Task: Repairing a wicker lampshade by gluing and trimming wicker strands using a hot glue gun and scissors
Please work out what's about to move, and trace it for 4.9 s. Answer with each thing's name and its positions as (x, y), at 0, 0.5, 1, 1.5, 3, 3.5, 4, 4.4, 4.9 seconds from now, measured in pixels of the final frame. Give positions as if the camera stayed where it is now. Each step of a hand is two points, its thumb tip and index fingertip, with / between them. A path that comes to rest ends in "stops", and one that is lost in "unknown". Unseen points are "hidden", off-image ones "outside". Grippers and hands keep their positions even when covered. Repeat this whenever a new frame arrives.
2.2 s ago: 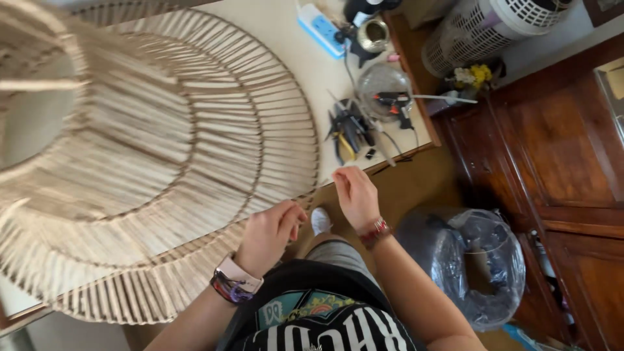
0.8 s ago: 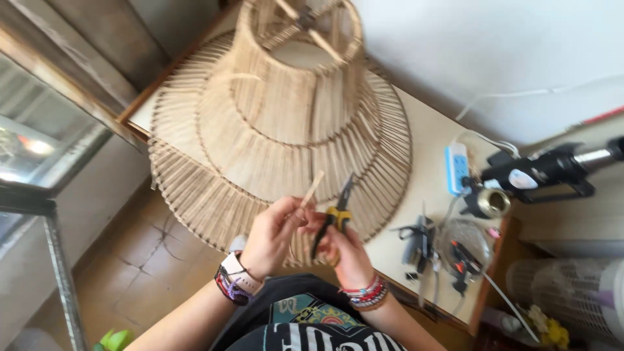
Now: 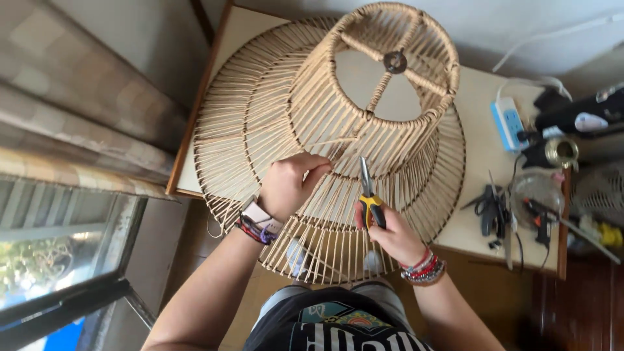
yellow and black needle-nose pliers: (370, 200) (377, 195) (395, 195) (405, 203) (390, 191) (431, 207) (407, 185) (457, 202) (421, 175)
long loose wicker strand: (330, 154) (332, 152) (255, 213) (328, 140) (316, 146) (357, 166) (345, 167) (352, 169) (360, 164)
left hand: (330, 164)/(332, 163) (332, 168)/(329, 168) (236, 202)/(214, 215) (342, 150)/(342, 146) (357, 163)/(356, 163) (408, 194)/(400, 188) (381, 168)/(379, 170) (429, 180)/(423, 169) (397, 163)/(398, 166)
right hand: (370, 233)/(353, 220) (376, 213)/(375, 201) (400, 214)/(401, 196) (409, 225)/(410, 206) (401, 221)/(379, 213) (435, 220)/(426, 215) (420, 208)/(395, 203) (452, 212)/(453, 199) (436, 199)/(411, 188)

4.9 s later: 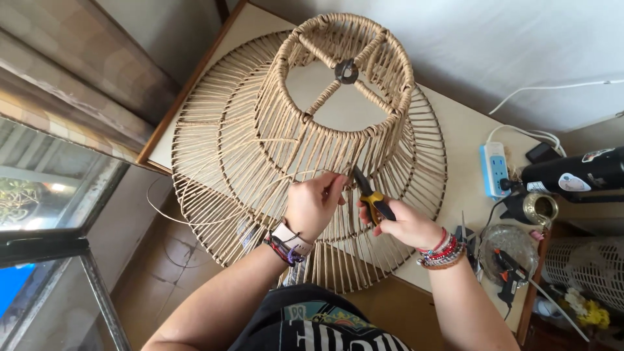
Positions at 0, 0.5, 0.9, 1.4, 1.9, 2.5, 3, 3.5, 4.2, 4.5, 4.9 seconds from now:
yellow and black needle-nose pliers: (371, 198) (380, 192) (412, 226) (382, 243) (354, 250) (332, 225) (358, 239) (345, 226) (374, 226) (368, 215) (415, 232)
wicker lampshade: (318, 141) (318, 141) (317, 148) (320, 154) (314, 161) stops
long loose wicker strand: (307, 173) (308, 172) (373, 189) (330, 200) (288, 191) (277, 174) (287, 180) (289, 178) (300, 185) (304, 184) (317, 189)
left hand: (344, 179)/(346, 183) (351, 182)/(349, 178) (380, 136)/(349, 143) (339, 153)/(322, 144) (308, 240)/(311, 232) (302, 201)/(300, 202) (319, 211)/(316, 214) (317, 203)/(315, 205) (334, 206)/(334, 209) (342, 203)/(340, 204) (390, 241)/(385, 216)
right hand: (381, 225)/(359, 209) (378, 213)/(381, 193) (401, 241)/(393, 238) (382, 253)/(371, 242) (349, 250)/(348, 247) (332, 253)/(318, 237) (353, 265)/(348, 246) (350, 256)/(329, 241) (375, 249)/(360, 235) (373, 236)/(360, 228) (415, 245)/(406, 238)

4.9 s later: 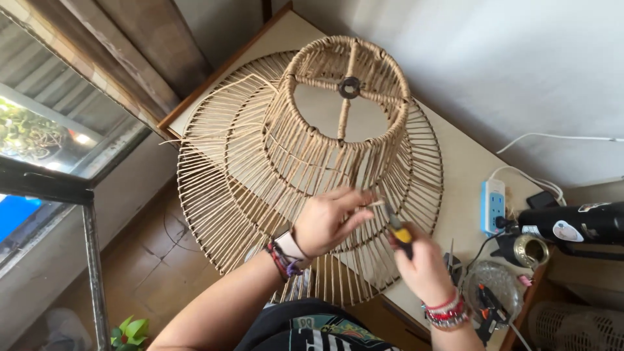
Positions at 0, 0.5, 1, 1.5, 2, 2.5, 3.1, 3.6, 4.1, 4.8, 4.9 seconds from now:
yellow and black needle-nose pliers: (401, 233) (373, 205) (402, 237) (282, 145) (293, 143) (291, 148) (289, 148) (288, 150) (294, 151) (286, 154) (283, 154)
long loose wicker strand: (317, 167) (318, 163) (316, 165) (348, 167) (352, 170) (345, 171) (344, 171) (351, 169) (339, 166) stops
left hand: (372, 217)/(373, 200) (350, 183)/(346, 188) (371, 215)/(373, 219) (291, 145)/(305, 117) (286, 152)/(321, 130) (286, 158)/(325, 131) (278, 155)/(326, 129) (280, 157)/(326, 123) (286, 159)/(326, 122) (281, 164)/(323, 133) (279, 164)/(319, 132)
right hand: (398, 245)/(391, 237) (381, 229)/(363, 217) (374, 245)/(391, 231) (377, 173)/(400, 160) (428, 211)/(424, 211) (423, 196)/(424, 201) (410, 199)/(407, 205) (413, 202)/(449, 189) (375, 175)/(403, 156) (387, 167)/(393, 167) (423, 168)/(437, 162)

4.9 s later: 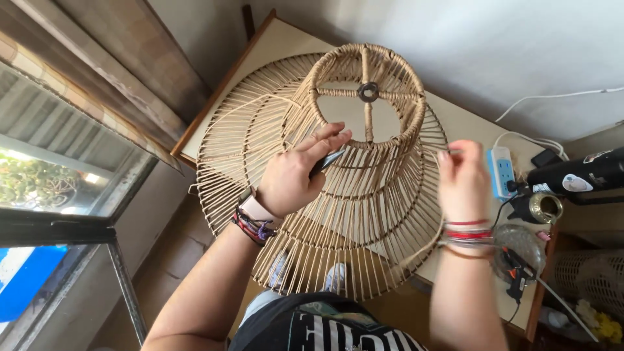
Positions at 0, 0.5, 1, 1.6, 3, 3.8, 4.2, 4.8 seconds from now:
yellow and black needle-nose pliers: (319, 166) (337, 155) (322, 150) (295, 142) (305, 199) stops
long loose wicker strand: (371, 166) (372, 167) (346, 171) (350, 178) (332, 173) (338, 172) stops
left hand: (316, 176)/(349, 140) (346, 160)/(355, 145) (344, 156)/(338, 149) (318, 145)/(331, 131) (307, 200)/(304, 197) (306, 203)/(304, 197) stops
right hand: (444, 153)/(455, 145) (394, 168)/(407, 160) (365, 179)/(368, 178) (429, 212)/(436, 212) (369, 193)/(373, 196) (367, 189)/(371, 187) (405, 195)/(411, 188) (419, 197)/(410, 193)

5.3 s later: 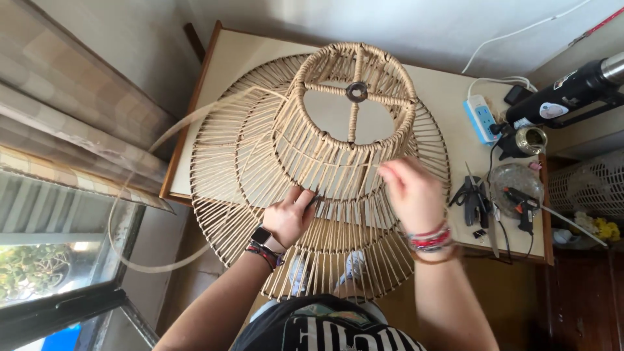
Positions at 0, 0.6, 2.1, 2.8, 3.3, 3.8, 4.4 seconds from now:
yellow and black needle-nose pliers: (314, 200) (315, 202) (314, 201) (314, 202) (315, 201) (313, 206) (252, 155)
long loose wicker strand: (346, 167) (365, 167) (373, 165) (369, 165) (375, 167) (369, 167) (348, 174)
left hand: (312, 203)/(313, 198) (314, 207)/(312, 202) (308, 205)/(312, 199) (312, 211)/(314, 199) (312, 211)/(313, 199) (314, 214)/(315, 200) (270, 124)/(277, 123)
right hand: (381, 167)/(381, 167) (483, 170)/(482, 165) (487, 161)/(479, 163) (442, 163)/(442, 158) (454, 182)/(458, 178) (409, 178)/(408, 175) (387, 176)/(395, 172)

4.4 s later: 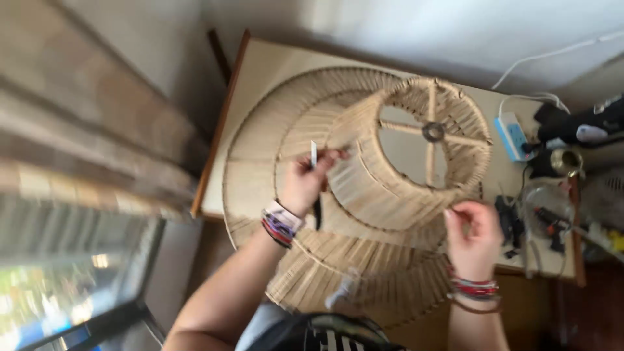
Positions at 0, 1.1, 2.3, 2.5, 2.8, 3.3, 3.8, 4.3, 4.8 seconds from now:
yellow and black needle-nose pliers: (316, 185) (348, 204) (329, 132) (332, 126) (332, 134) (330, 216) (344, 212) (345, 215) (392, 213)
long loose wicker strand: (405, 202) (407, 196) (393, 194) (391, 191) (391, 189) (405, 198) (412, 195) (416, 193) (436, 194)
left hand: (337, 154)/(342, 153) (367, 166)/(373, 166) (351, 140)/(356, 134) (357, 136)/(358, 130) (361, 130)/(366, 127) (346, 193)/(361, 169) (351, 185)/(361, 161) (358, 191)/(366, 158) (419, 202)/(435, 170)
right hand: (449, 208)/(458, 205) (446, 211)/(452, 206) (451, 210)/(451, 205) (453, 210)/(451, 206) (451, 211)/(451, 209) (453, 206)/(449, 205) (466, 205)/(459, 207) (467, 202)/(458, 205) (461, 205)/(469, 199)

